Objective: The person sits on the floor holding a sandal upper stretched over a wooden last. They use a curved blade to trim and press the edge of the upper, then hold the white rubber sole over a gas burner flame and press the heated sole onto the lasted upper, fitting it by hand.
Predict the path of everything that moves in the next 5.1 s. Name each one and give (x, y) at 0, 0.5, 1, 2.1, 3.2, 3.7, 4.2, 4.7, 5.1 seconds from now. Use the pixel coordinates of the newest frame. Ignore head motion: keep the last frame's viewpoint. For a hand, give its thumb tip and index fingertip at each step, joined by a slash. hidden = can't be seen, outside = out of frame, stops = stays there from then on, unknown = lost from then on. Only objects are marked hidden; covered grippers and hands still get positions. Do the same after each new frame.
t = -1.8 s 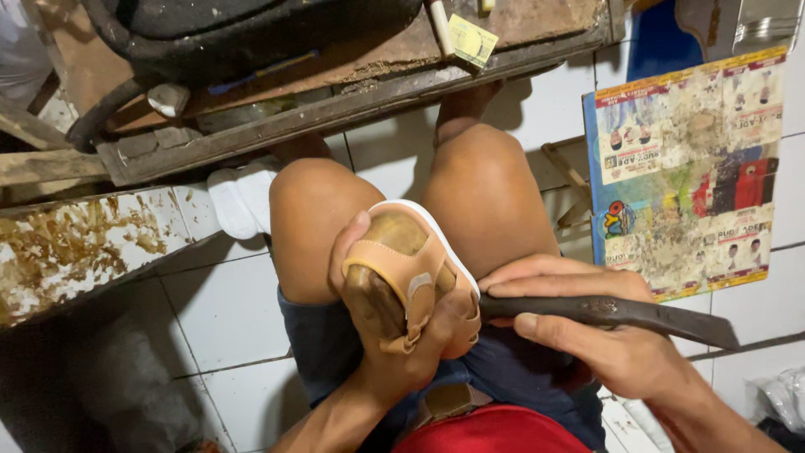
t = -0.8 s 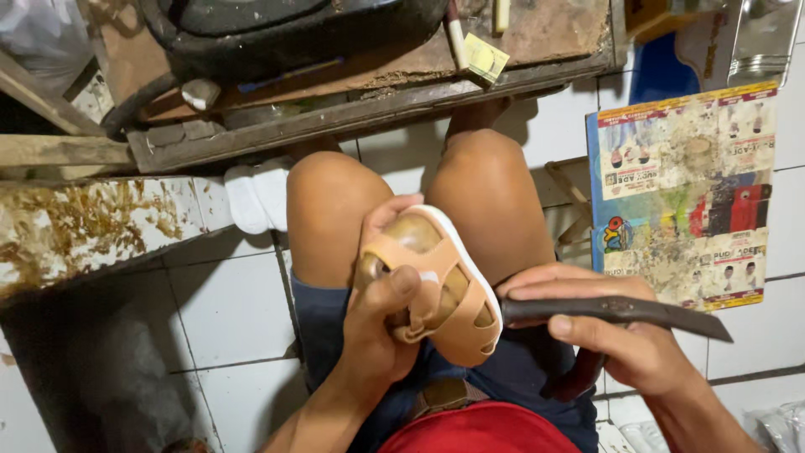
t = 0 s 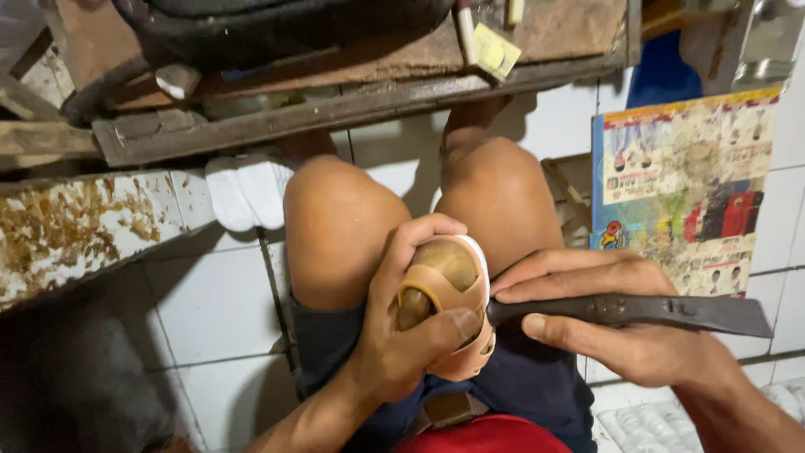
dark metal cobbler's hammer with curved blade: (619, 311) (626, 295) (619, 299) (633, 231) (639, 256) stops
tan sandal on wooden last with white sole: (447, 302) (449, 314) (448, 311) (522, 340) (555, 444) (545, 433) (550, 432) (576, 405) (604, 305)
left hand: (469, 318)/(456, 234) (446, 301)/(456, 233) (467, 336)/(465, 247) (578, 442)/(517, 254) outside/(598, 412) outside/(555, 339) outside/(552, 299) outside/(477, 258) (621, 347)/(635, 248)
right hand: (538, 325)/(511, 300) (552, 316)/(516, 293) (548, 309)/(519, 286) (609, 218)/(631, 193) outside/(550, 342) outside/(562, 338) outside/(552, 345) outside/(608, 445) (630, 346)/(677, 222)

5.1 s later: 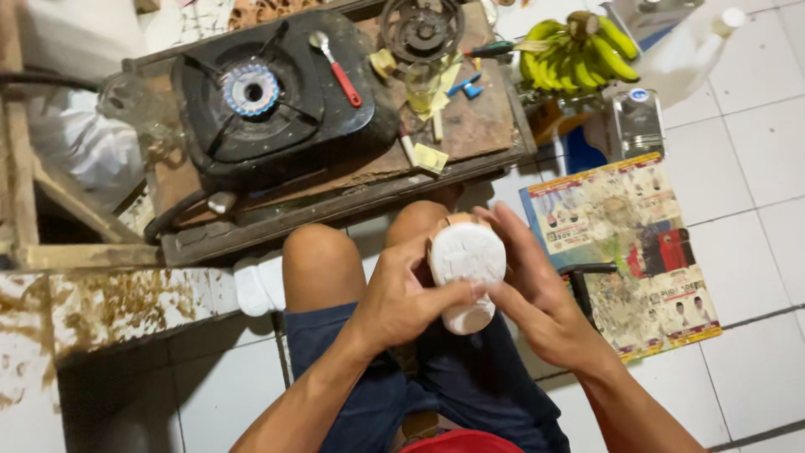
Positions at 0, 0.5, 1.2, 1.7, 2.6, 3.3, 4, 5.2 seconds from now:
tan sandal on wooden last with white sole: (467, 271) (463, 300) (464, 327) (487, 355) (493, 362) (622, 270) (657, 272) (438, 281)
left hand: (478, 291)/(478, 235) (460, 290)/(469, 283) (440, 321)/(480, 256) (494, 374)/(455, 296) (475, 382)/(447, 313) (482, 335)/(467, 266) (463, 314)/(463, 283) (439, 305)/(428, 234)
right hand: (487, 292)/(494, 215) (469, 301)/(468, 248) (507, 349)/(487, 277) (489, 369)/(528, 348) (518, 385)/(518, 372) (619, 270)/(650, 264) (660, 269)/(700, 267) (517, 299)/(498, 245)

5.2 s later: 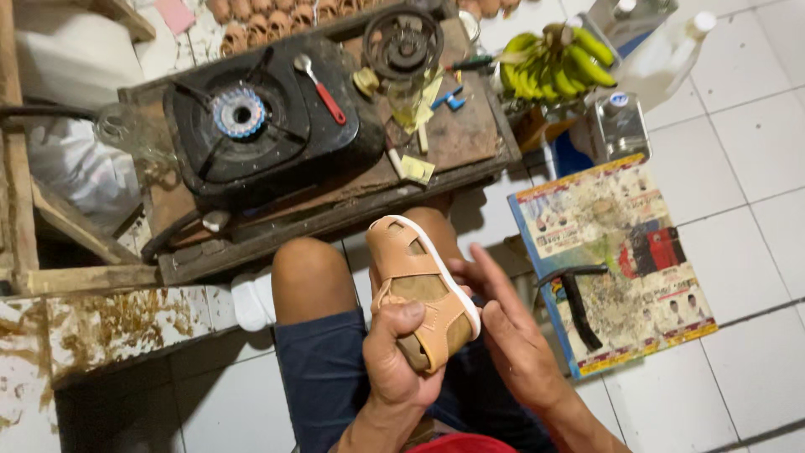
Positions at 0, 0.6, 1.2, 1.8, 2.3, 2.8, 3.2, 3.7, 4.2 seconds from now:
tan sandal on wooden last with white sole: (421, 289) (412, 313) outside outside outside outside stops
tan sandal upper on wooden last: hidden hidden outside (169, 337) (369, 255) (395, 166) (390, 168) (373, 166) (361, 174)
white rubber sole: hidden hidden hidden hidden hidden hidden (245, 292) (229, 304) (198, 91)
left hand: (415, 312)/(406, 245) (418, 356)/(375, 250) outside/(136, 400) outside outside (217, 289)/(207, 280) (279, 279)/(245, 282) (227, 301)/(230, 285) (214, 97)/(149, 62)
right hand: (492, 303)/(475, 252) (459, 321)/(428, 289) (171, 395)/(129, 340) (199, 326)/(169, 277) (384, 210)/(358, 224) (417, 123)/(371, 141) (421, 130)/(375, 150) (405, 129)/(358, 146) (378, 143)/(345, 147)

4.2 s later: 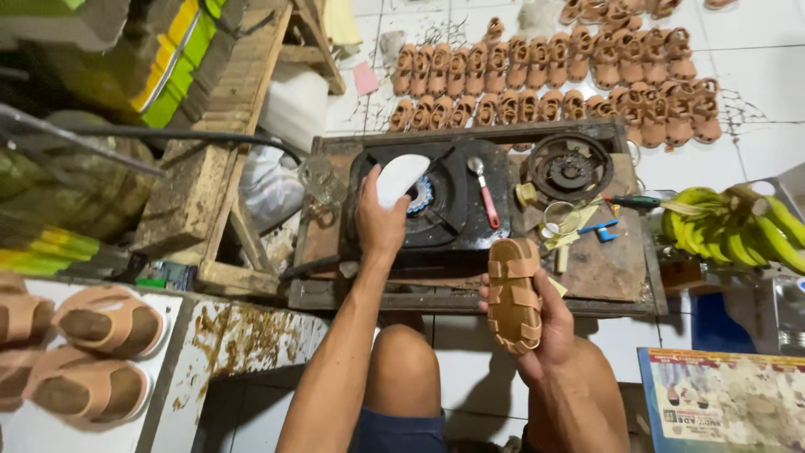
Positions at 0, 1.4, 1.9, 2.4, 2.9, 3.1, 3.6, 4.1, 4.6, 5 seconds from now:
tan sandal upper on wooden last: (514, 294) (510, 291) (398, 176) (382, 177) (380, 171) (402, 193) (515, 392) (493, 450) outside outside
white rubber sole: (400, 180) (390, 186) (309, 214) (305, 200) (315, 233) (323, 248) (418, 375) (454, 401) (456, 395) outside
left hand: (410, 188)/(375, 151) (402, 205)/(368, 163) (331, 209)/(298, 202) (314, 222)/(303, 219) (296, 220)/(295, 212) (290, 232)/(309, 219) (368, 343)/(409, 309) (427, 422)/(456, 367) (431, 415)/(459, 373) outside/(459, 434)
right hand: (540, 272)/(502, 261) (533, 268)/(495, 267) (390, 170)/(405, 161) (366, 179)/(384, 151) (357, 174)/(385, 169) (387, 199)/(402, 187) (549, 383)/(502, 352) outside/(523, 406) outside/(511, 408) outside

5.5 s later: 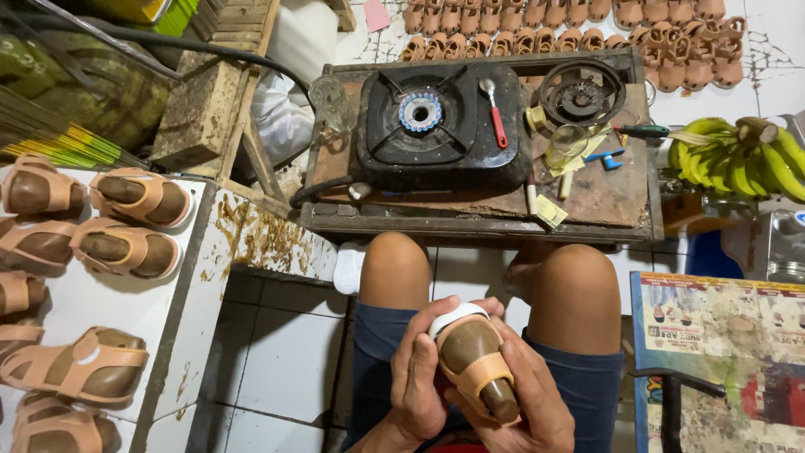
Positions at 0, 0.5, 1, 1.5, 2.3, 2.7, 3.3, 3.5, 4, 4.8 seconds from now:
tan sandal upper on wooden last: (477, 365) (475, 364) (480, 373) (498, 416) outside (494, 448) outside outside (462, 397) (466, 391)
white rubber sole: (457, 316) (450, 320) (452, 339) (487, 362) (499, 393) (486, 388) (485, 402) (484, 412) (494, 378) (496, 368)
right hand: (445, 393)/(501, 338) (444, 393)/(501, 336) (456, 405)/(504, 341) (514, 430)/(510, 399) outside/(521, 405) (502, 444)/(513, 396) outside/(513, 405) outside/(521, 388) (526, 432)/(525, 372) (510, 383)/(514, 322)

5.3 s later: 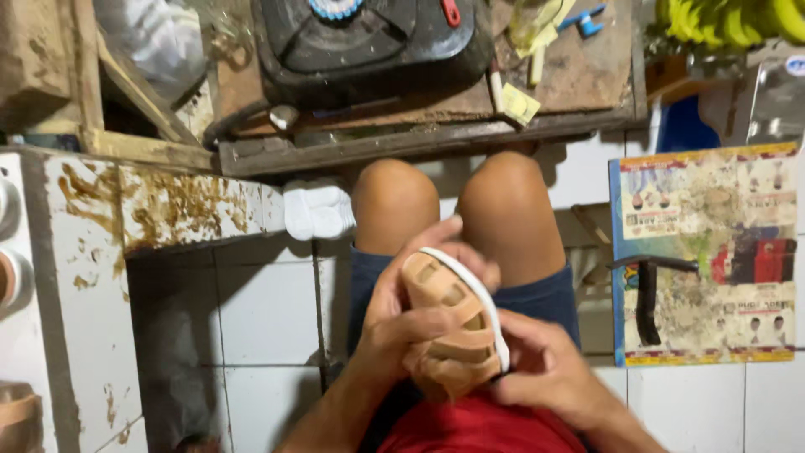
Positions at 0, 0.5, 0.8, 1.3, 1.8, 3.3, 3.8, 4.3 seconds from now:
dark metal cobbler's hammer with curved blade: (648, 283) (648, 283) (648, 283) (648, 283) (648, 283) (638, 275) (596, 269) (590, 297)
tan sandal upper on wooden last: (450, 321) (466, 191) (462, 189) (457, 271) (457, 337) (519, 378) (469, 297) (468, 289)
white rubber sole: (484, 302) (466, 215) (456, 212) (477, 335) (487, 315) (517, 330) (499, 293) (496, 284)
left hand: (447, 311)/(456, 224) (480, 236)/(463, 161) (491, 220)/(473, 157) (495, 344)/(487, 279) (428, 323)/(451, 258) (574, 417)/(503, 362) (456, 275)/(474, 232) (456, 260)/(474, 229)
right hand: (490, 387)/(463, 309) (500, 227)/(520, 178) (496, 226)/(494, 186) (521, 280)/(464, 282) (505, 330)/(502, 271) (622, 271)/(652, 227) (566, 267)/(530, 260) (529, 294)/(512, 276)

